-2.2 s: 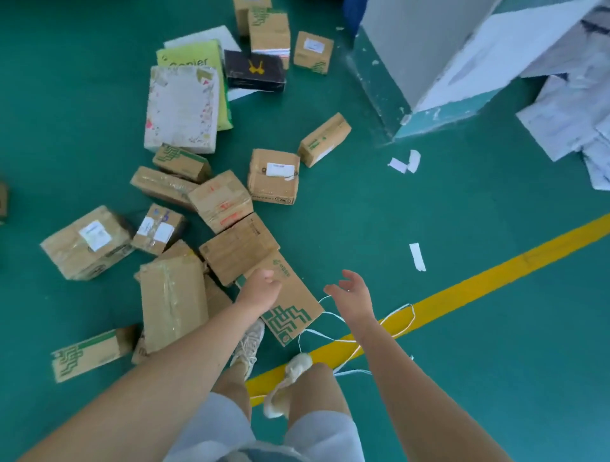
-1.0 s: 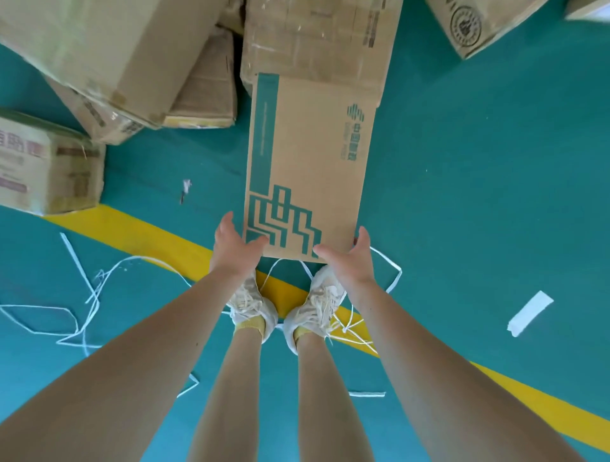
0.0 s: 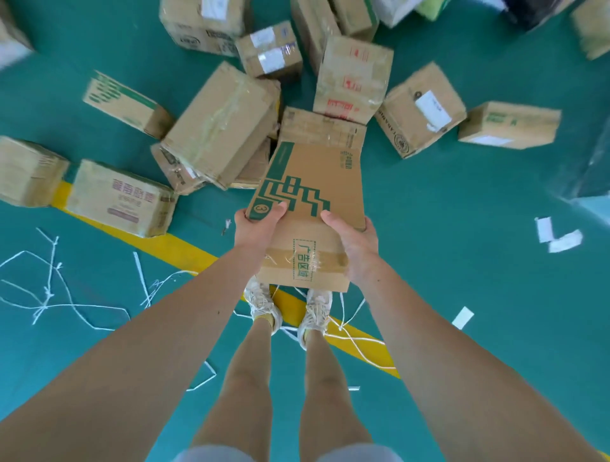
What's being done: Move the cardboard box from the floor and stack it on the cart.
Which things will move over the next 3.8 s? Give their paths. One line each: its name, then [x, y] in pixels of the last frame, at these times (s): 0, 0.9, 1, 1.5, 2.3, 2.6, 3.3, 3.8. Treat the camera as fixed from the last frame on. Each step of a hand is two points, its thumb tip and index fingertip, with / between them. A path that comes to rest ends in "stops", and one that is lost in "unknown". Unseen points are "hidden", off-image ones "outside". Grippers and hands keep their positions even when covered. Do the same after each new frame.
brown China Post box with green print: [310, 210] outside hidden hidden hidden hidden hidden hidden

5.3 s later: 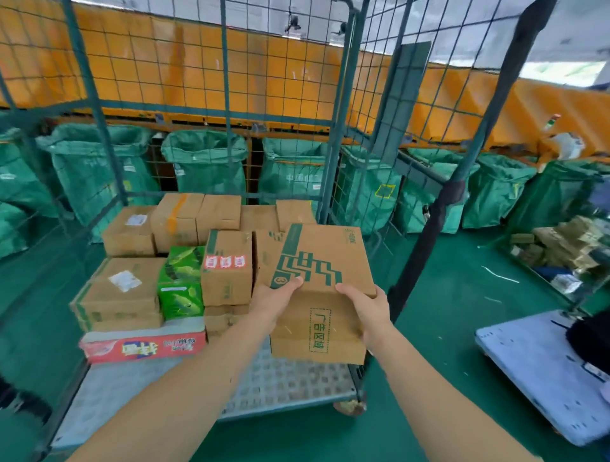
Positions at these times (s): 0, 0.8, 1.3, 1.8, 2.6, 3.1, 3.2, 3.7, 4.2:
brown China Post box with green print: [321, 289] [320, 210] [317, 217] [319, 228] [320, 237] [319, 238] [319, 238] [320, 232] [318, 220]
left hand: [303, 275]/[286, 285] [309, 213]/[302, 226] [310, 221]/[299, 234] [312, 244]/[307, 246] [309, 254]/[307, 255] [302, 254]/[305, 240] [301, 255]/[305, 240] [301, 248]/[300, 240] [266, 228]/[259, 230]
right hand: [337, 282]/[362, 282] [325, 208]/[334, 207] [326, 221]/[337, 222] [336, 250]/[342, 239] [332, 266]/[338, 254] [324, 257]/[321, 240] [325, 257]/[321, 240] [321, 253]/[322, 242] [283, 224]/[280, 221]

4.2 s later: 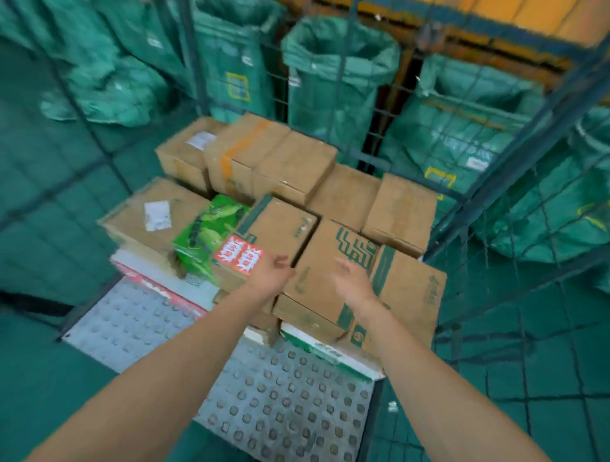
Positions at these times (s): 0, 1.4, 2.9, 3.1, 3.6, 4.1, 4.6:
left hand: [291, 270]/[285, 259] outside outside outside outside outside outside
right hand: [327, 276]/[332, 259] outside outside outside outside outside outside

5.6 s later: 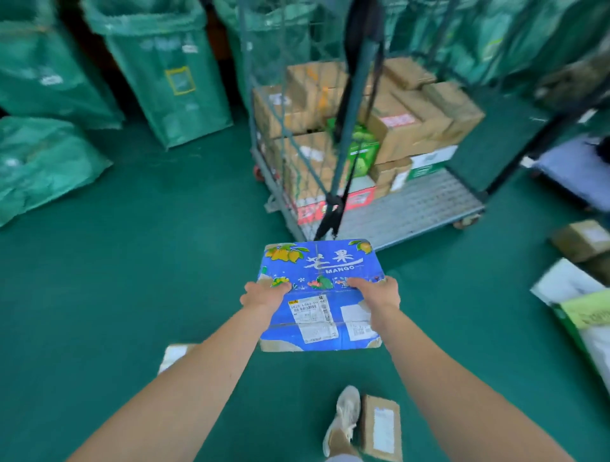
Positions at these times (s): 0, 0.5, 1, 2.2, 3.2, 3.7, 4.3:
blue mango box: [319, 294] [431, 230] [442, 166] [337, 103] [310, 113] [314, 116] [314, 116]
left hand: [290, 282]/[260, 289] [407, 209]/[387, 213] [422, 148]/[393, 160] [322, 98]/[305, 106] [303, 117]/[286, 118] [337, 114]/[332, 119] [407, 169]/[404, 164]
right hand: [342, 276]/[370, 281] [466, 209]/[492, 218] [475, 145]/[499, 156] [349, 97]/[357, 100] [329, 119]/[335, 116] [349, 113]/[344, 113] [401, 161]/[383, 164]

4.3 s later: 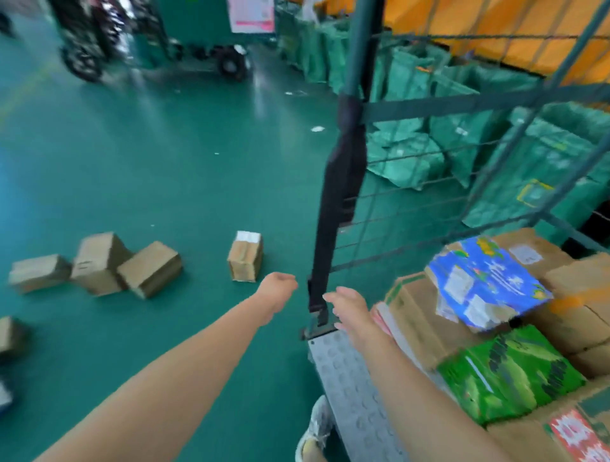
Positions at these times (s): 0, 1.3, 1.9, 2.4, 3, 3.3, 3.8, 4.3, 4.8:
brown SF Express box: [100, 263] [100, 263] [100, 263] [100, 263] [100, 263] [100, 263] [104, 260] [115, 265] [71, 255]
left hand: [297, 285]/[301, 280] [152, 196]/[152, 200] [53, 169]/[53, 174] [15, 188]/[11, 200] outside/[1, 221] [14, 224]/[16, 235] [61, 262]/[61, 275] [75, 272]/[86, 280] [32, 254]/[42, 263]
right hand: [324, 295]/[333, 288] [182, 192]/[198, 192] [76, 157]/[93, 156] [43, 170]/[53, 169] [25, 180]/[30, 180] [34, 198]/[35, 199] [74, 236]/[77, 236] [80, 244]/[87, 242] [38, 226]/[43, 226]

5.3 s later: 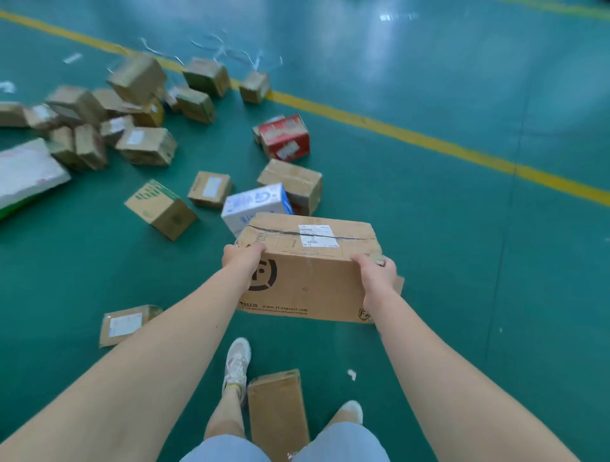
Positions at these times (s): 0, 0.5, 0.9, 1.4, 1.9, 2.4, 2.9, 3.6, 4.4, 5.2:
brown SF Express box: [310, 267] [171, 190] outside outside outside outside outside hidden hidden hidden
left hand: [262, 242]/[243, 250] [72, 187]/[61, 204] outside outside outside outside unknown
right hand: [357, 254]/[372, 256] [213, 156]/[251, 152] outside outside outside outside outside unknown

